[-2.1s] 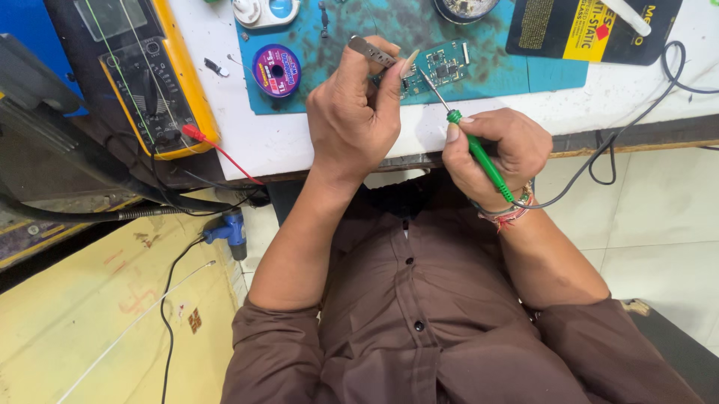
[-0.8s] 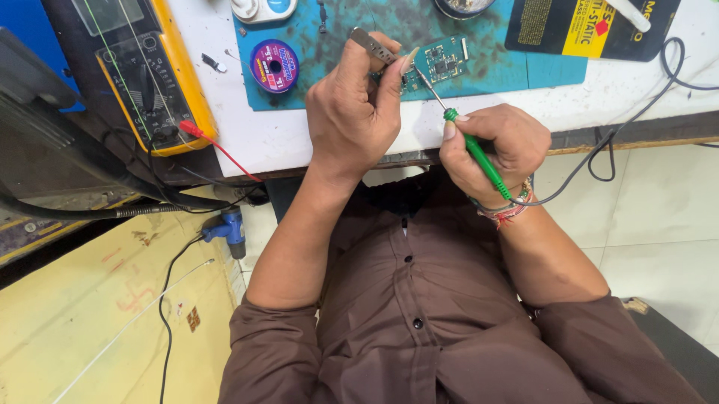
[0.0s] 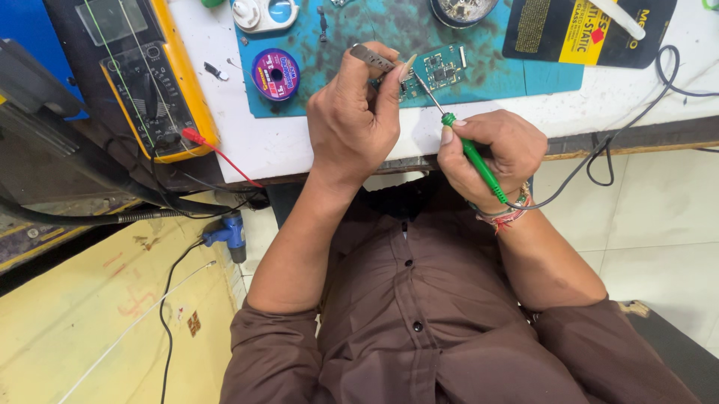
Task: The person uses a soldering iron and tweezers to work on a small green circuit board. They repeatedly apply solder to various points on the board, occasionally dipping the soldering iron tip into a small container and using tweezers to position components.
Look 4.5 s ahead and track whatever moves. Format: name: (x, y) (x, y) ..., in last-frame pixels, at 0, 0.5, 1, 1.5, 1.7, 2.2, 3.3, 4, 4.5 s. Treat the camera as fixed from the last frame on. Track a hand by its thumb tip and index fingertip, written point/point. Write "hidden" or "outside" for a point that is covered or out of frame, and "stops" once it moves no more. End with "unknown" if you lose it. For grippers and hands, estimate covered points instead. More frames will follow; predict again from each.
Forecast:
green soldering iron: (464, 143) (465, 143) (466, 143) (466, 143) (467, 145) (473, 143) (478, 146) (475, 145) (471, 145)

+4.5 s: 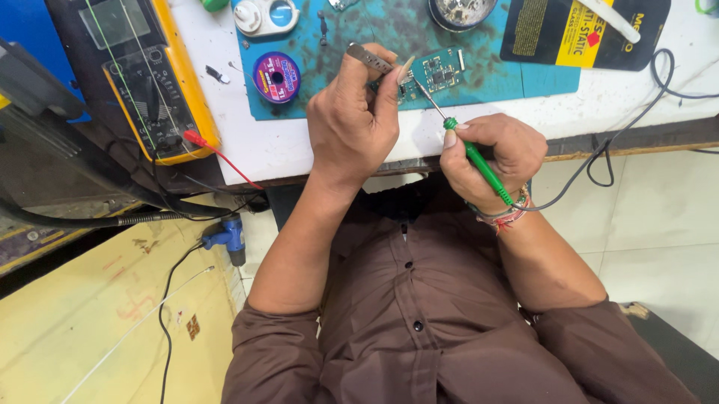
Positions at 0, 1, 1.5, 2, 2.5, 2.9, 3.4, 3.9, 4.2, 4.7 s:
green soldering iron: (469, 146) (464, 145) (464, 142) (465, 143) (463, 144) (464, 147) (464, 146) (464, 145) (507, 118) (522, 52)
right hand: (453, 131)/(465, 130) (450, 131)/(464, 129) (448, 127)/(462, 127) (450, 128)/(465, 128) (448, 131)/(462, 128) (450, 132)/(462, 131) (449, 131)/(463, 130) (450, 130)/(463, 129) (495, 103)/(506, 98) (510, 30)/(516, 36)

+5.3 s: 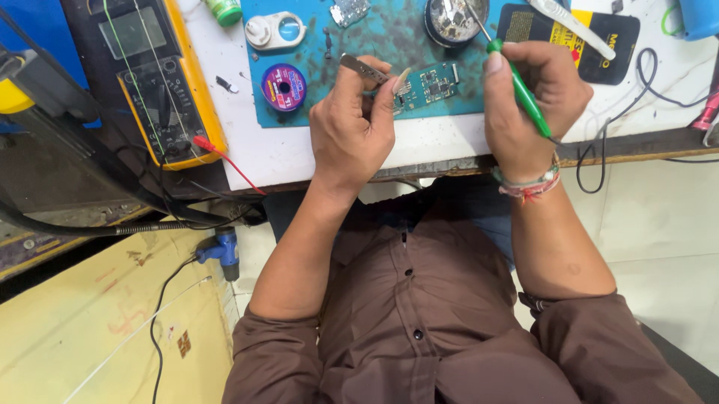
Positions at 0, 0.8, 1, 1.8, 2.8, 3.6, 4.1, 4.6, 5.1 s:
green soldering iron: (511, 71) (463, 152) (461, 152) (461, 154) (463, 156) (458, 155) (457, 156) (473, 147) (457, 138)
left hand: (395, 77)/(383, 67) (399, 82)/(387, 72) (397, 82)/(386, 71) (399, 83)/(387, 71) (399, 84)/(388, 74) (399, 84)/(389, 76) (399, 86)/(388, 76) (393, 78)/(380, 65) (377, 79)/(377, 80)
right hand: (493, 52)/(504, 55) (448, 138)/(463, 138) (446, 138)/(461, 138) (447, 141)/(460, 140) (450, 141)/(463, 140) (445, 143)/(457, 141) (444, 145)/(455, 143) (455, 134)/(462, 123) (429, 135)/(440, 111)

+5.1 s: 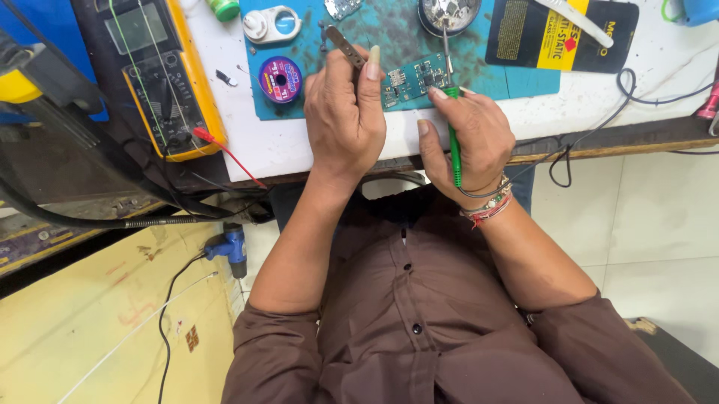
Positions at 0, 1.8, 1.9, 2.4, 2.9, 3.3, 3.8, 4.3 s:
green soldering iron: (453, 121) outside (508, 20) (439, 71) (468, 65) (508, 64) (498, 59) (471, 82)
curved metal tweezers: (355, 57) (337, 56) (330, 63) (305, 81) (327, 75) (355, 66) (371, 66) (350, 82)
small green circuit board: (415, 81) (397, 67) (397, 67) (398, 74) (397, 71) (395, 62) stops
left hand: (372, 61)/(373, 63) (355, 58)/(358, 58) (345, 63)/(353, 57) (316, 78)/(325, 70) (345, 74)/(353, 65) (368, 77)/(371, 52) (385, 76)/(375, 60) (370, 77)/(363, 70)
right hand: (426, 119)/(436, 93) (442, 1)/outside (423, 41)/outside (402, 111)/(432, 44) (448, 86)/(449, 39) (501, 51)/(508, 55) (496, 50)/(500, 51) (438, 102)/(459, 62)

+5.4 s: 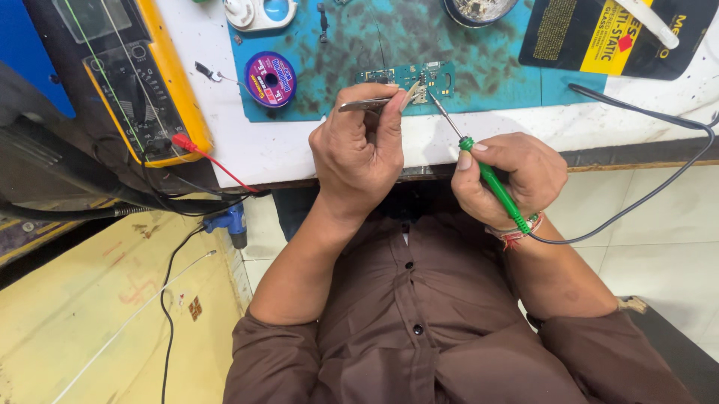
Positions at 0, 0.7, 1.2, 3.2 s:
green soldering iron: (482, 167) (480, 167) (479, 169) outside
right hand: (468, 147)/(481, 148) (463, 147)/(476, 148) (464, 151)/(476, 149) outside

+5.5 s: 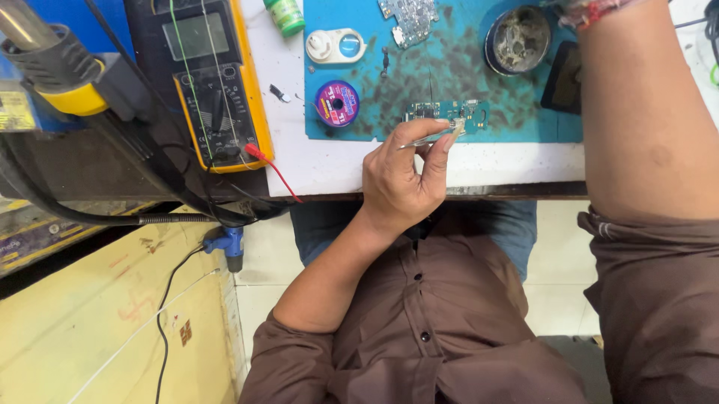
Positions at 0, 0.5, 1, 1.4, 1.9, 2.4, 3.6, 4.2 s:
green soldering iron: hidden hidden (628, 77) (579, 126) (568, 118) (535, 184) (509, 199) (509, 199)

